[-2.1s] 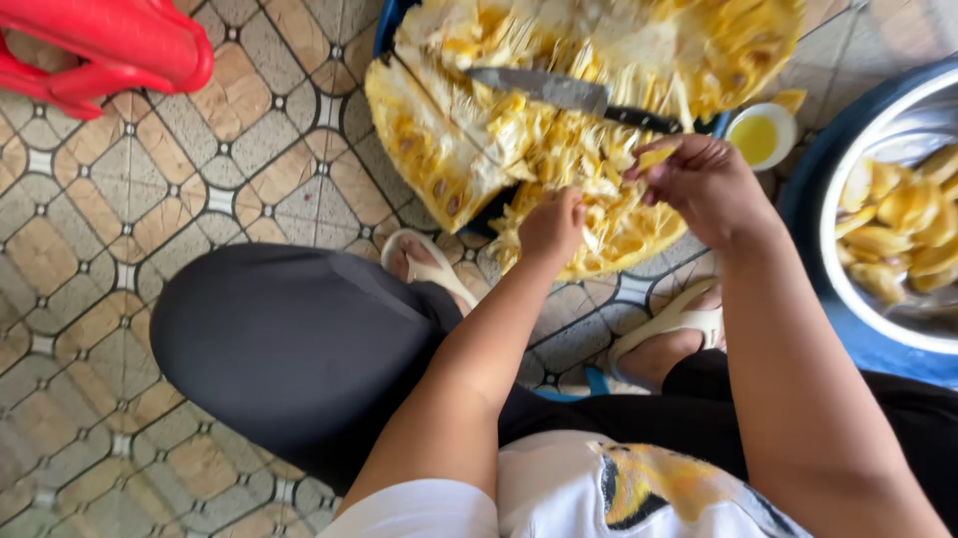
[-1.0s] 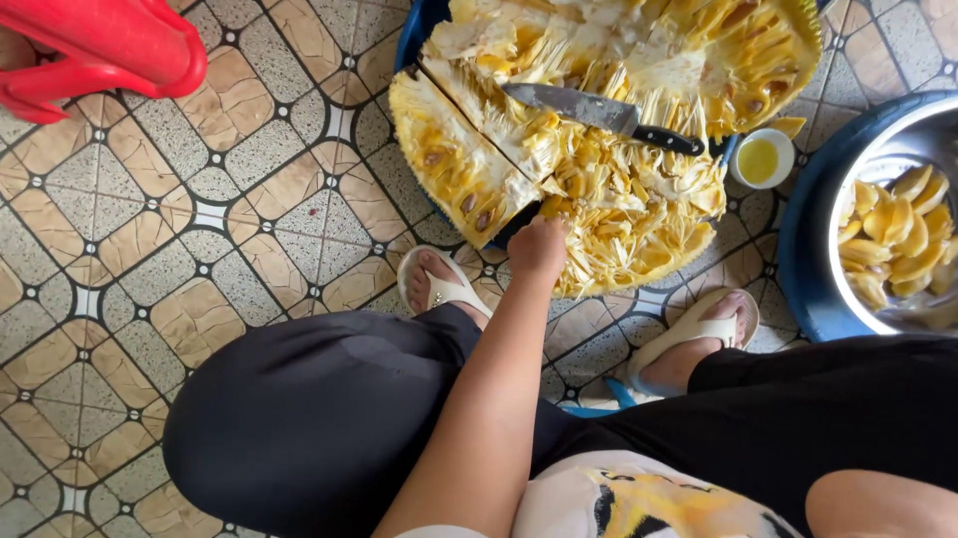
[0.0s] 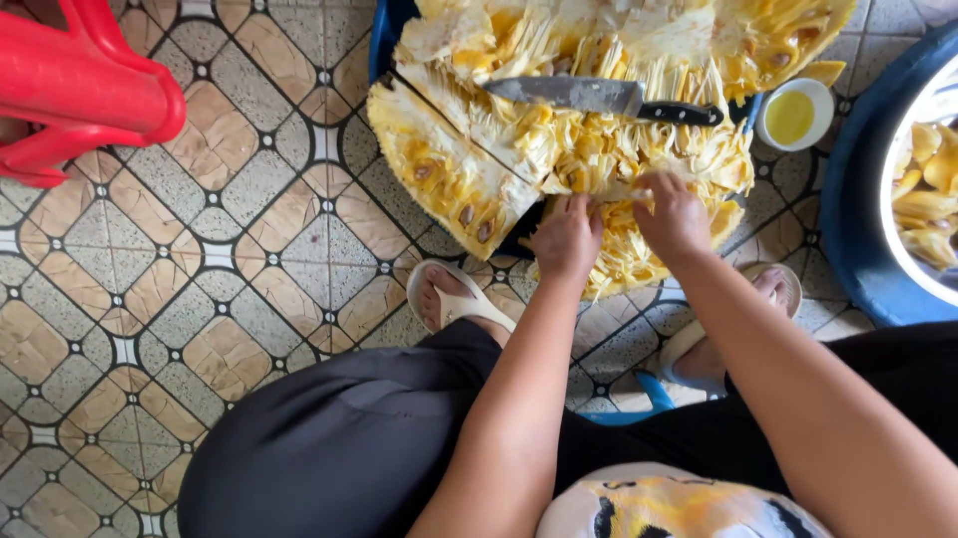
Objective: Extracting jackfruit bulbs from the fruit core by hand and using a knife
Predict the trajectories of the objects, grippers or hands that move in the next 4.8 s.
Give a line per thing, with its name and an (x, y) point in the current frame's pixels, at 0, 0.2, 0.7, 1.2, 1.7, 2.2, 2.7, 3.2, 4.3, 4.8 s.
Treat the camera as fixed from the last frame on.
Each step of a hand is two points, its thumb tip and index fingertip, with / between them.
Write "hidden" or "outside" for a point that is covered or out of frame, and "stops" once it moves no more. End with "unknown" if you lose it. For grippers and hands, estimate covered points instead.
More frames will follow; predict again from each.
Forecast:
black-handled kitchen knife: (608, 97) (608, 97) (608, 97) (609, 115) (654, 104) (683, 114) (734, 263) (726, 291) (669, 285) (649, 284)
left hand: (599, 218)/(590, 208) (600, 214)/(591, 197) (604, 157)/(592, 146) (637, 207)/(638, 191) (635, 201)/(636, 195) (637, 195)/(638, 193) (633, 198)/(635, 156) (640, 203)/(633, 202) (598, 185)/(603, 182) (579, 196)/(572, 195)
right hand: (636, 212)/(636, 189) (633, 215)/(636, 190) (684, 145)/(685, 141) (650, 143)/(651, 117) (690, 122)/(687, 100) (704, 149)/(720, 143) (719, 284)/(725, 267) (739, 298)/(731, 313) (684, 292)/(667, 303) (664, 295)/(653, 310)

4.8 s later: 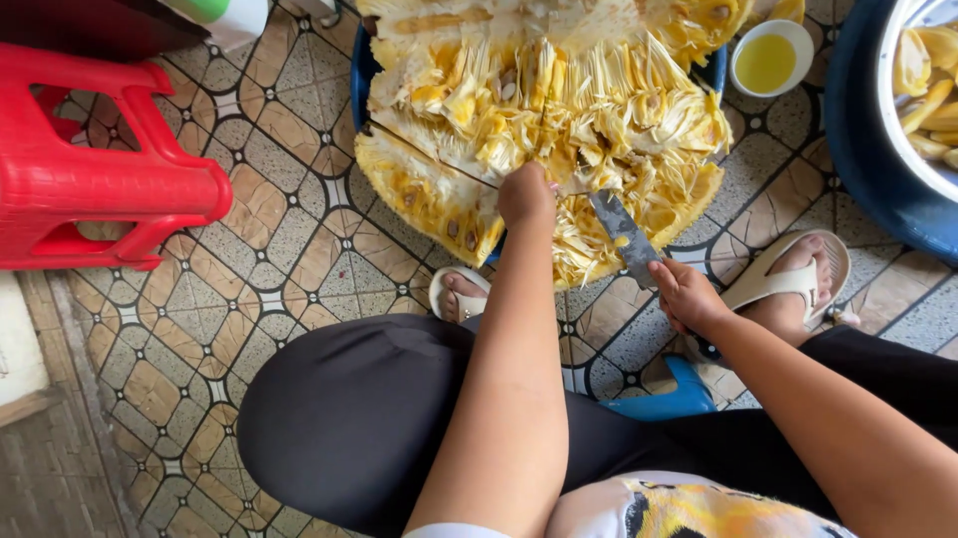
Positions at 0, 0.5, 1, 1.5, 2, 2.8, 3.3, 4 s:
black-handled kitchen knife: (641, 260) (637, 270) (685, 256) (648, 98) (583, 102) stops
left hand: (554, 188)/(549, 188) (551, 185)/(550, 183) (587, 173)/(575, 173) (595, 190)/(583, 171) (549, 181)/(526, 186) (585, 182)/(573, 157) (558, 199)/(542, 195) (552, 216)/(553, 209)
right hand: (656, 268)/(651, 285) (652, 273)/(653, 288) (701, 257)/(706, 257) (688, 138)/(695, 112) (611, 189)/(605, 183) (630, 164)/(635, 119) (651, 161)/(666, 124) (586, 227)/(583, 218)

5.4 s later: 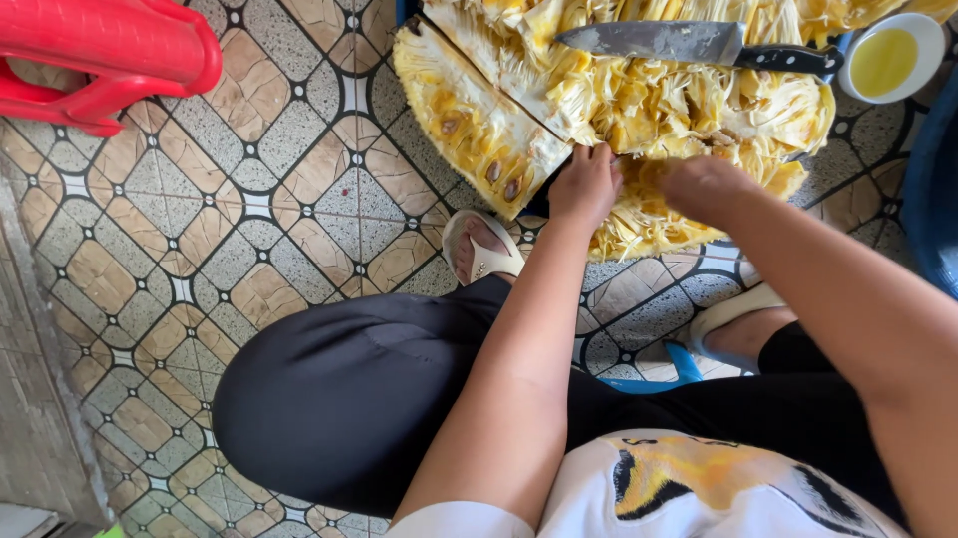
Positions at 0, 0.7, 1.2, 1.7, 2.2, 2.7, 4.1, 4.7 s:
yellow jackfruit bulb: hidden (739, 164) (781, 141) (754, 132) (826, 121) hidden hidden hidden
left hand: (615, 170)/(609, 164) (713, 121)/(727, 133) (774, 114)/(798, 105) (746, 91)/(806, 102) (856, 149)/(822, 100) (694, 124)/(664, 111) (601, 246)/(600, 243) (596, 186)/(601, 165)
right hand: (676, 186)/(671, 188) (755, 187)/(732, 162) (811, 176)/(804, 132) (822, 156)/(817, 123) (868, 96)/(803, 114) outside (629, 167)/(646, 169) (607, 177)/(617, 154)

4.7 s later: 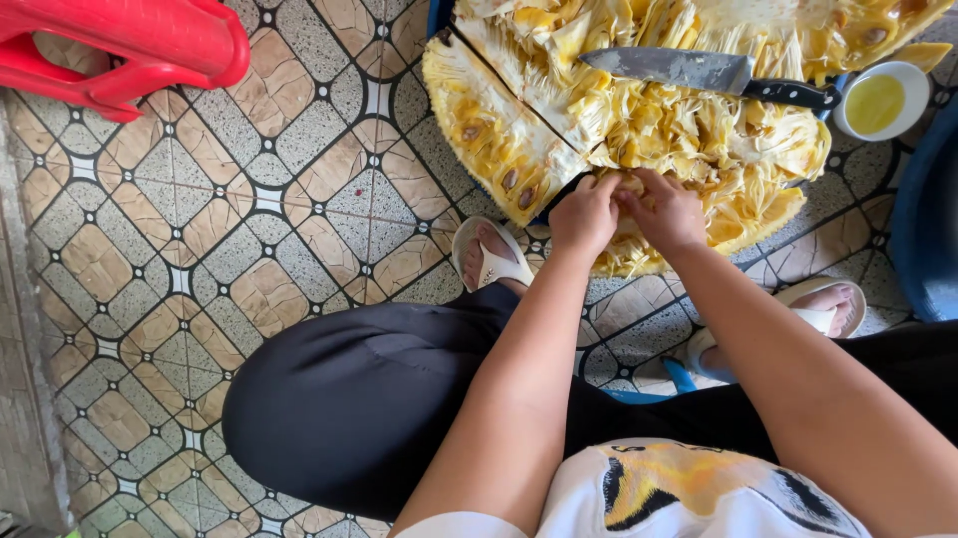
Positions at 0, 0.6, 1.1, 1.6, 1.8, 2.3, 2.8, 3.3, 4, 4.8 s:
yellow jackfruit bulb: hidden hidden hidden (646, 201) (645, 200) (756, 156) (793, 175) (750, 193) hidden hidden
left hand: (611, 201)/(617, 182) (603, 211)/(606, 201) (618, 227)/(577, 205) (585, 201)/(583, 202) (585, 201)/(584, 202) (674, 152)/(657, 153) (829, 211)/(799, 170) (734, 162)/(777, 155) (733, 143)/(741, 141) (616, 229)/(606, 236)
right hand: (620, 195)/(630, 174) (630, 196)/(633, 191) (627, 202)/(637, 192) (638, 216)/(651, 201) (652, 221)/(661, 207) (758, 172)/(783, 142) (785, 159)/(798, 158) (865, 144)/(839, 160) (758, 158)/(751, 135) (648, 197)/(637, 194)

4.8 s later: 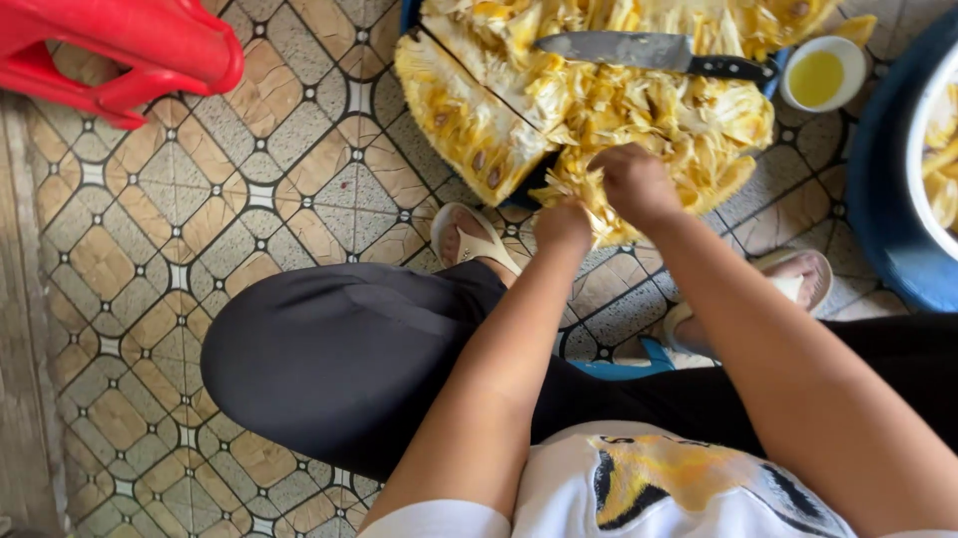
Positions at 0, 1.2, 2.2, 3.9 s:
yellow jackfruit bulb: hidden hidden (621, 157) (914, 126)
left hand: (580, 208)/(573, 217) (546, 207)/(547, 202) (577, 179)/(562, 174) (575, 190)/(557, 193)
right hand: (603, 172)/(593, 170) (590, 192)/(591, 174) (616, 151)/(610, 151) (937, 140)/(915, 132)

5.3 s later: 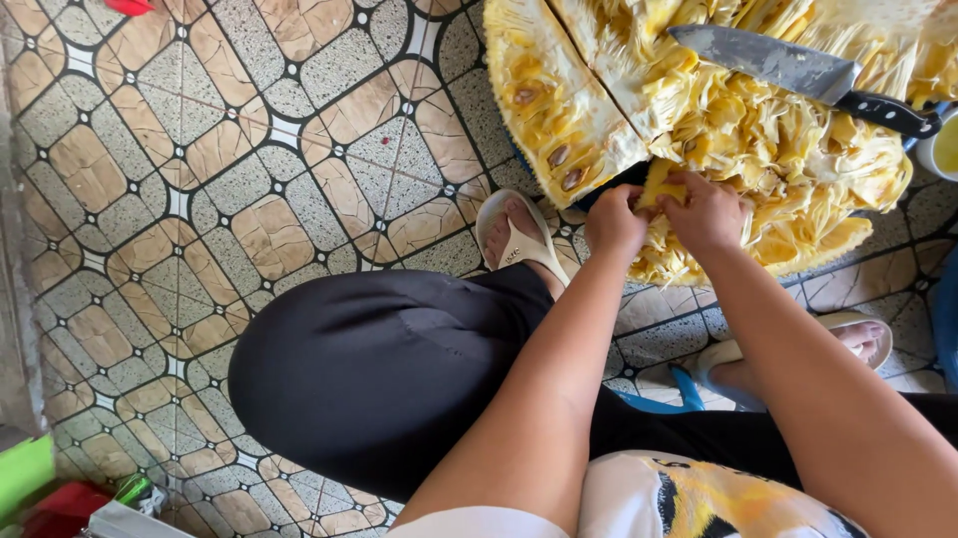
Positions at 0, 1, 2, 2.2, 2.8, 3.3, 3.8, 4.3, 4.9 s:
yellow jackfruit bulb: (659, 185) (658, 196) (765, 212) (766, 203) hidden hidden hidden hidden hidden
left hand: (654, 212)/(641, 194) (652, 192)/(646, 198) (691, 199)/(691, 191) (793, 203)/(780, 182) (707, 187)/(706, 187) (687, 185)/(679, 156) (708, 158)/(709, 136) (676, 184)/(691, 162) (677, 194)/(690, 165)
right hand: (663, 197)/(673, 178) (658, 213)/(666, 194) (758, 210)/(772, 197) (753, 217)/(769, 209) (921, 219)/(924, 219) (870, 198)/(877, 176) (739, 200)/(737, 160) (730, 198)/(717, 163) (697, 159)/(692, 160)

